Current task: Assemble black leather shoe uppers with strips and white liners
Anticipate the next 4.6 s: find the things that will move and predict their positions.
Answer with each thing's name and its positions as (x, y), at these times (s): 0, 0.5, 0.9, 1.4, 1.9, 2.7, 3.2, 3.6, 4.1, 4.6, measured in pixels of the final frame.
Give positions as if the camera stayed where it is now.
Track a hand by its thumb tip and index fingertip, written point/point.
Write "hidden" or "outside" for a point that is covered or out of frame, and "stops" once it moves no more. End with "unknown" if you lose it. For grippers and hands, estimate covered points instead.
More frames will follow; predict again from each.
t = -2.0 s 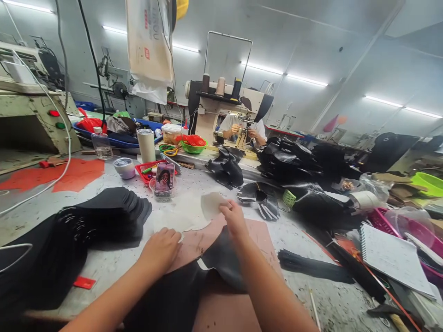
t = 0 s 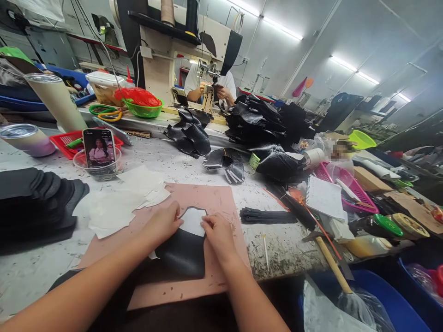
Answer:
black leather shoe upper: (170, 255) (170, 255) (168, 247) (167, 240) (173, 235) stops
white liner piece: (192, 221) (186, 220) (192, 209) (184, 186) (186, 183) stops
white liner piece: hidden hidden hidden hidden hidden (129, 175) (145, 270) (170, 274) (162, 273) (163, 269)
left hand: (180, 219)/(178, 217) (173, 227)/(177, 230) (138, 289)/(159, 259) (132, 239)/(141, 230) (96, 252)/(104, 253) (94, 257)/(105, 256) (126, 233)/(139, 247) (157, 263)/(151, 262) (145, 274)/(136, 274) (149, 262)/(138, 263)
right hand: (204, 223)/(199, 219) (191, 224)/(187, 216) (196, 226)/(199, 203) (159, 230)/(154, 223) (117, 236)/(122, 236) (144, 170)/(142, 172) (163, 236)/(165, 235) (182, 260)/(184, 254) (181, 266)/(185, 257) (181, 274)/(178, 274)

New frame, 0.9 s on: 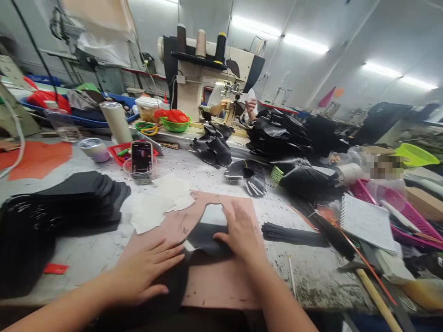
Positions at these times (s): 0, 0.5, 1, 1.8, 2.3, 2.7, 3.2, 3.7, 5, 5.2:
black leather shoe upper: (190, 249) (194, 240) (203, 235) stops
white liner piece: (213, 215) (207, 192) stops
white liner piece: hidden hidden hidden (163, 178) (179, 263) (197, 273) (190, 270) (189, 267) (192, 262) (193, 263)
left hand: (167, 282)/(185, 257) (164, 236)/(171, 229) (136, 242)/(141, 244) (134, 246)/(142, 247) (162, 229)/(171, 243) (186, 259)/(180, 258) (178, 267)/(169, 266) (178, 258)/(169, 257) (178, 255)/(189, 243) (181, 258)/(190, 241)
right hand: (218, 232)/(221, 210) (188, 230)/(183, 223) (152, 231)/(154, 232) (176, 176)/(173, 177) (195, 234)/(196, 233) (209, 260)/(210, 256) (208, 266)/(210, 259) (206, 275)/(202, 275) (184, 304)/(181, 280) (180, 320)/(178, 283)

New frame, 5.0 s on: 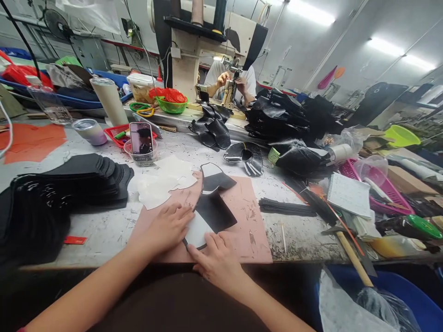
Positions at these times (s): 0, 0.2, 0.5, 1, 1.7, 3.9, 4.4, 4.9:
black leather shoe upper: (213, 203) (213, 203) (213, 203) (218, 201) (212, 193) stops
white liner piece: (197, 231) (199, 231) (193, 221) stops
bundle of black strips: (287, 208) (287, 208) (287, 208) (287, 208) (281, 198) (290, 211) (285, 196) (283, 204)
left hand: (184, 226)/(193, 216) (188, 227)/(194, 214) (186, 228)/(192, 213) (207, 193)/(209, 197) (272, 208)/(270, 210) (275, 224)/(277, 218) (278, 207)/(276, 199) (276, 210)/(278, 193)
right hand: (194, 261)/(190, 243) (191, 273)/(187, 246) (207, 251)/(205, 241) (288, 212)/(283, 209) (279, 195)/(277, 195) unknown

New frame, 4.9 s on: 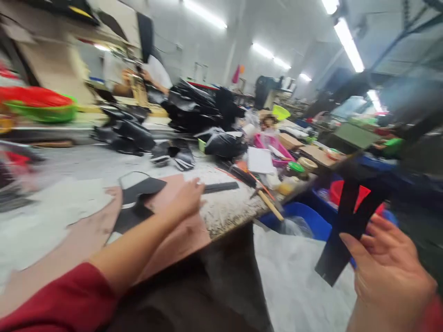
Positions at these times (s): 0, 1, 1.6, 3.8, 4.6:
black leather shoe upper: (132, 214) (124, 218) (118, 196) (126, 235) (123, 232)
black zipper strip: hidden (160, 244) (122, 276) (128, 265) (128, 265)
left hand: (201, 203)/(201, 187) (152, 215)/(140, 219) (116, 201)/(111, 201) (79, 312)/(82, 311) (94, 301)/(95, 288)

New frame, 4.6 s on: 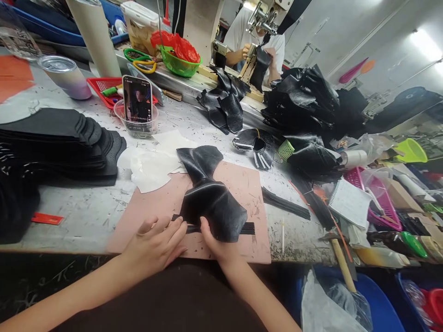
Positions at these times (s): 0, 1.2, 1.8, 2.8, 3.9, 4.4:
black leather shoe upper: (210, 196) (210, 193) (211, 191) (208, 189) (220, 202) (222, 206)
black zipper strip: (204, 227) (204, 227) (204, 227) (215, 226) (210, 232) (202, 234)
left hand: (185, 241)/(184, 229) (203, 251)/(197, 225) (207, 248)/(204, 223) (216, 258)/(213, 222) (220, 250)/(214, 252) (222, 231)/(217, 232)
right hand: (204, 219)/(201, 211) (223, 226)/(226, 210) (224, 225)/(226, 206) (223, 214)/(223, 206) (237, 226)/(233, 218) (232, 239)/(227, 223)

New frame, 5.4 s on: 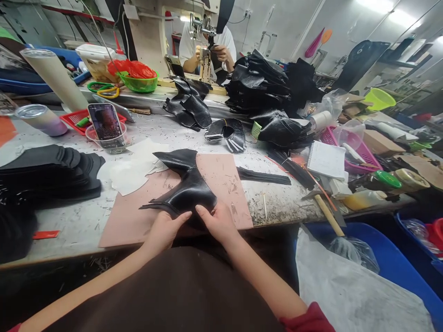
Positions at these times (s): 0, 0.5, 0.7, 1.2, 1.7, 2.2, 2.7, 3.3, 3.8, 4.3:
black zipper strip: (173, 212) (171, 209) (172, 208) (172, 210) (170, 210) (170, 211) (168, 209) (170, 213) (195, 218) (200, 217)
thin white marking pen: (265, 206) (265, 206) (265, 206) (265, 206) (265, 206) (265, 206) (265, 206) (265, 206) (261, 202) (256, 197)
left hand: (195, 211)/(193, 206) (195, 209)/(194, 213) (197, 210)/(194, 203) (199, 215)/(196, 212) (201, 215)/(195, 216) (203, 217)/(202, 211) (203, 218)/(204, 211) (200, 215)/(198, 212) (199, 240)/(200, 240) (201, 236)/(199, 233)
right hand: (199, 207)/(198, 203) (202, 207)/(201, 211) (201, 208)/(202, 210) (202, 209)/(205, 215) (201, 211)/(200, 215) (201, 210)/(197, 215) (207, 215)/(205, 216) (206, 211)/(208, 214) (242, 200)/(245, 194) (241, 200)/(242, 201)

